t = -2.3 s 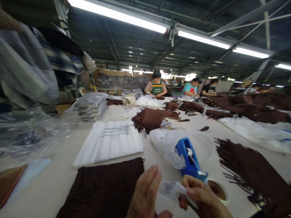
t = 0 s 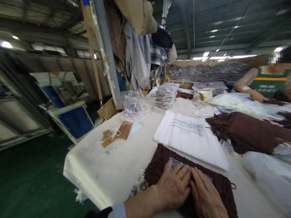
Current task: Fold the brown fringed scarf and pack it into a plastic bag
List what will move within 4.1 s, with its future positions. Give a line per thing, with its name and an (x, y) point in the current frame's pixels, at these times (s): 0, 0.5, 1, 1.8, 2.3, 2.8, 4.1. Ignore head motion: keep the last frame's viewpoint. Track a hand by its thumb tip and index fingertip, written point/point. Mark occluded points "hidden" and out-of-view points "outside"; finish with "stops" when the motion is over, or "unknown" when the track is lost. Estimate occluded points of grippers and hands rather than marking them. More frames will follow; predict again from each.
small clear plastic packet: (187, 171) (182, 175) stops
plastic-wrapped strap: (135, 190) (135, 190) (112, 204) (175, 172) (185, 170) hidden (174, 174)
left hand: (192, 190)/(192, 172) (124, 194)/(123, 190) (105, 217)/(115, 194) (183, 171)/(186, 162) (182, 175)/(189, 169) unknown
right hand: (195, 189)/(188, 174) (193, 192)/(188, 182) (193, 191)/(186, 180) (190, 183)/(196, 168) (217, 162)/(211, 152) (200, 149)/(197, 149) (205, 147)/(199, 146)

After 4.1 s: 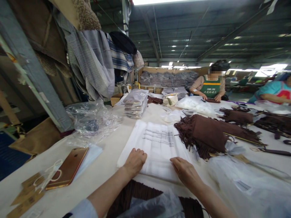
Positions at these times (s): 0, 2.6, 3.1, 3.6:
large translucent plastic bag: (157, 148) (159, 174) (158, 182) (158, 179)
right hand: (175, 163)/(170, 163) outside outside outside

